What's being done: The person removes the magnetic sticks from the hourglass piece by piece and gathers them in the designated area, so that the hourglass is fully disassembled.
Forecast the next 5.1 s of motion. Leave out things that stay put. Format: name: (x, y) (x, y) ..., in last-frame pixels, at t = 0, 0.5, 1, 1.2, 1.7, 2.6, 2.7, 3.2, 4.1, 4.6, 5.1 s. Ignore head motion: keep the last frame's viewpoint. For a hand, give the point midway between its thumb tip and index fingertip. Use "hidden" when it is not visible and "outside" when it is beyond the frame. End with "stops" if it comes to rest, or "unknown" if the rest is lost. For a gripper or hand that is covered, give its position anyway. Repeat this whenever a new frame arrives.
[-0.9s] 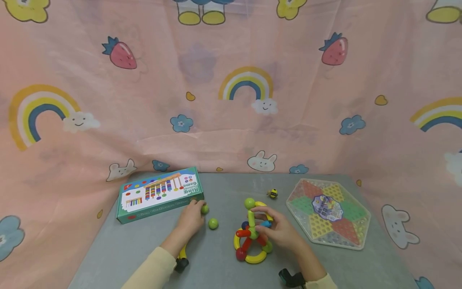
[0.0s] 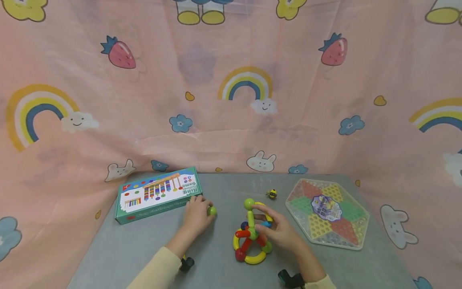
yellow curved magnetic stick: (264, 208) (264, 208) (264, 209) (266, 211) (264, 205) (229, 199) (224, 207) (198, 234) (195, 248) (188, 249) (188, 251)
left hand: (220, 212) (223, 207) (264, 204) (271, 207) (268, 200) (240, 195) (234, 201) (209, 229) (207, 248) (201, 249) (225, 216)
right hand: (260, 214) (268, 201) (276, 197) (279, 196) (274, 201) (262, 202) (262, 203) stops

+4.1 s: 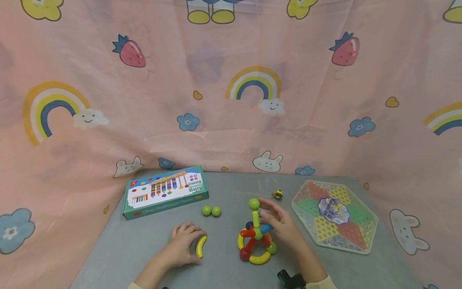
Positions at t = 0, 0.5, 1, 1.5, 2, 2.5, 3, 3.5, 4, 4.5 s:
green magnetic ball: (254, 205) (254, 205) (254, 205) (255, 205) (255, 205) (252, 200) (230, 201) (227, 210) stops
left hand: (212, 246) (206, 248) (231, 216) (263, 201) (266, 203) (262, 197) (240, 200) (237, 209) (242, 220) (257, 246)
right hand: (266, 204) (266, 205) (265, 205) (265, 206) (263, 209) (262, 213) stops

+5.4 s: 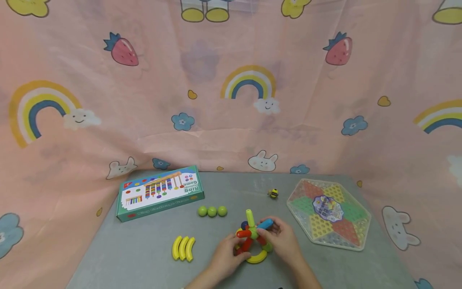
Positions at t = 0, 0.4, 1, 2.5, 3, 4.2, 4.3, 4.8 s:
green magnetic ball: (253, 233) (254, 233) (248, 237) (246, 239) (247, 238) (250, 242) stops
green magnetic ball: (268, 246) (267, 246) (259, 259) (253, 265) (254, 264) (243, 268) stops
red magnetic ball: (238, 251) (237, 251) (232, 240) (228, 245) (228, 244) (237, 236) stops
dark blue magnetic ball: (245, 225) (244, 225) hidden hidden hidden (264, 248) stops
yellow curved magnetic stick: (257, 258) (257, 258) (244, 262) (238, 264) (238, 263) (234, 254) stops
yellow curved magnetic stick: (238, 231) (238, 232) hidden (235, 235) (235, 235) (256, 238) stops
peach curved magnetic stick: hidden hidden (260, 242) (259, 250) (260, 248) (258, 265) stops
blue magnetic stick: (266, 224) (278, 221) (300, 256) hidden (297, 260) stops
lime green magnetic stick: (250, 218) (250, 218) (251, 221) (252, 223) (256, 219) (307, 255) (306, 256) (304, 260)
red magnetic stick: (247, 244) (247, 244) (238, 243) (236, 242) (236, 242) (242, 239) stops
red magnetic stick: (261, 240) (261, 241) (253, 249) (250, 252) (250, 252) (246, 256) stops
left hand: (256, 246) (255, 247) (245, 240) (241, 244) (241, 244) (241, 240) (241, 239) (252, 251)
right hand: (265, 222) (279, 217) (301, 250) (256, 221) (260, 216) (307, 250) (306, 250) (308, 235)

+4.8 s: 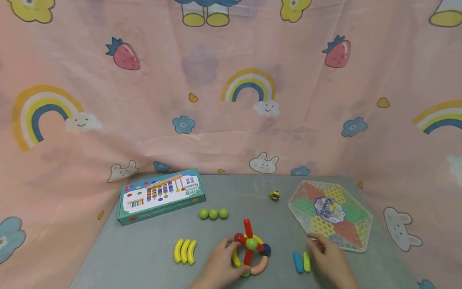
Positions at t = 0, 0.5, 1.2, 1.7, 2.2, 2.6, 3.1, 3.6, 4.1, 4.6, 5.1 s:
green magnetic ball: (251, 244) (250, 242) (251, 242) (251, 243) (251, 244) (252, 244) (250, 241) (241, 221) (236, 210) stops
green magnetic ball: (245, 272) (236, 262) (236, 262) hidden hidden hidden (239, 267) stops
yellow curved magnetic stick: (235, 257) (236, 244) (236, 243) (234, 249) stops
red magnetic stick: (248, 228) (251, 226) (263, 219) (318, 259) (313, 262) stops
left hand: (254, 254) (254, 255) (253, 260) (255, 245) (262, 245) (263, 244) (264, 243) (255, 219) (245, 210) (244, 209) (251, 238)
right hand: (310, 236) (265, 219) (267, 218) (320, 248) unknown

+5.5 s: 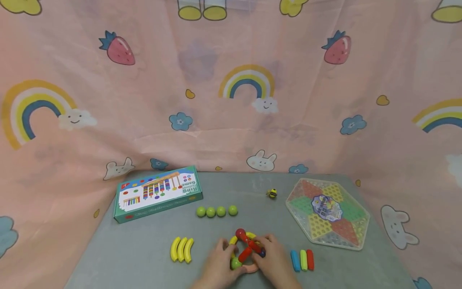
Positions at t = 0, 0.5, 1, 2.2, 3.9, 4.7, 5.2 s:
green magnetic ball: (236, 263) (236, 262) (232, 256) (235, 242) (250, 237) (256, 246) (259, 251)
red magnetic ball: (241, 234) (242, 233) (248, 234) (261, 244) (263, 267) (255, 273) (241, 275)
dark blue magnetic ball: (262, 253) (261, 258) (260, 263) (248, 272) (232, 260) (230, 253) (232, 243)
yellow curved magnetic stick: (232, 242) (233, 242) (235, 240) (248, 237) (262, 249) (262, 263) (256, 269)
yellow curved magnetic stick: (252, 235) (253, 237) (259, 245) (261, 262) (247, 274) (240, 271) (229, 261)
peach curved magnetic stick: (251, 268) (253, 267) (247, 269) (234, 258) (238, 242) (240, 240) (247, 240)
red magnetic stick: (256, 247) (262, 243) (312, 249) (313, 261) stops
red magnetic stick: (247, 239) (245, 238) (248, 240) (255, 245) hidden (319, 263) (319, 263)
red magnetic stick: (245, 254) (245, 253) (242, 252) (244, 249) (247, 248) (253, 239) (279, 248)
left hand: (251, 259) (251, 260) (245, 249) (245, 247) (245, 252) (241, 250) (239, 246)
right hand: (259, 246) (263, 243) (314, 246) (272, 244) unknown

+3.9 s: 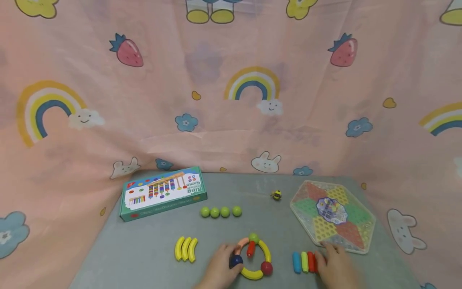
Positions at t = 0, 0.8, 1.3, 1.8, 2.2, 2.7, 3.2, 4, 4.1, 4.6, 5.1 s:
green magnetic ball: (254, 238) (259, 247) (263, 252) (265, 253) (265, 252) (266, 252) (266, 252) (266, 254) (267, 256) (258, 273) (259, 278)
red magnetic ball: (266, 268) (259, 274) (245, 276) (246, 276) (248, 275) (249, 275) (249, 276) (248, 276) (246, 275) (233, 254) (233, 254)
dark blue magnetic ball: (236, 261) (234, 253) (236, 243) (238, 243) (239, 244) (239, 245) (239, 245) (240, 245) (241, 243) (252, 240) (256, 242)
yellow curved magnetic stick: (266, 250) (266, 265) (260, 270) (261, 270) (260, 273) (261, 272) (261, 273) (261, 275) (259, 276) (241, 271) (239, 272)
yellow curved magnetic stick: (251, 275) (244, 272) (234, 261) (236, 263) (233, 267) (225, 263) (207, 250) (197, 250) stops
peach curved magnetic stick: (242, 243) (244, 241) (251, 241) (253, 242) (252, 241) (253, 241) (253, 241) (254, 242) (256, 243) (262, 256) (263, 263)
red magnetic stick: (251, 249) (257, 240) (284, 250) (310, 260) (331, 268) stops
left hand: (249, 253) (245, 250) (243, 247) (248, 268) (243, 271) (238, 261) (220, 249) (235, 257) (241, 263) (243, 254) (268, 280)

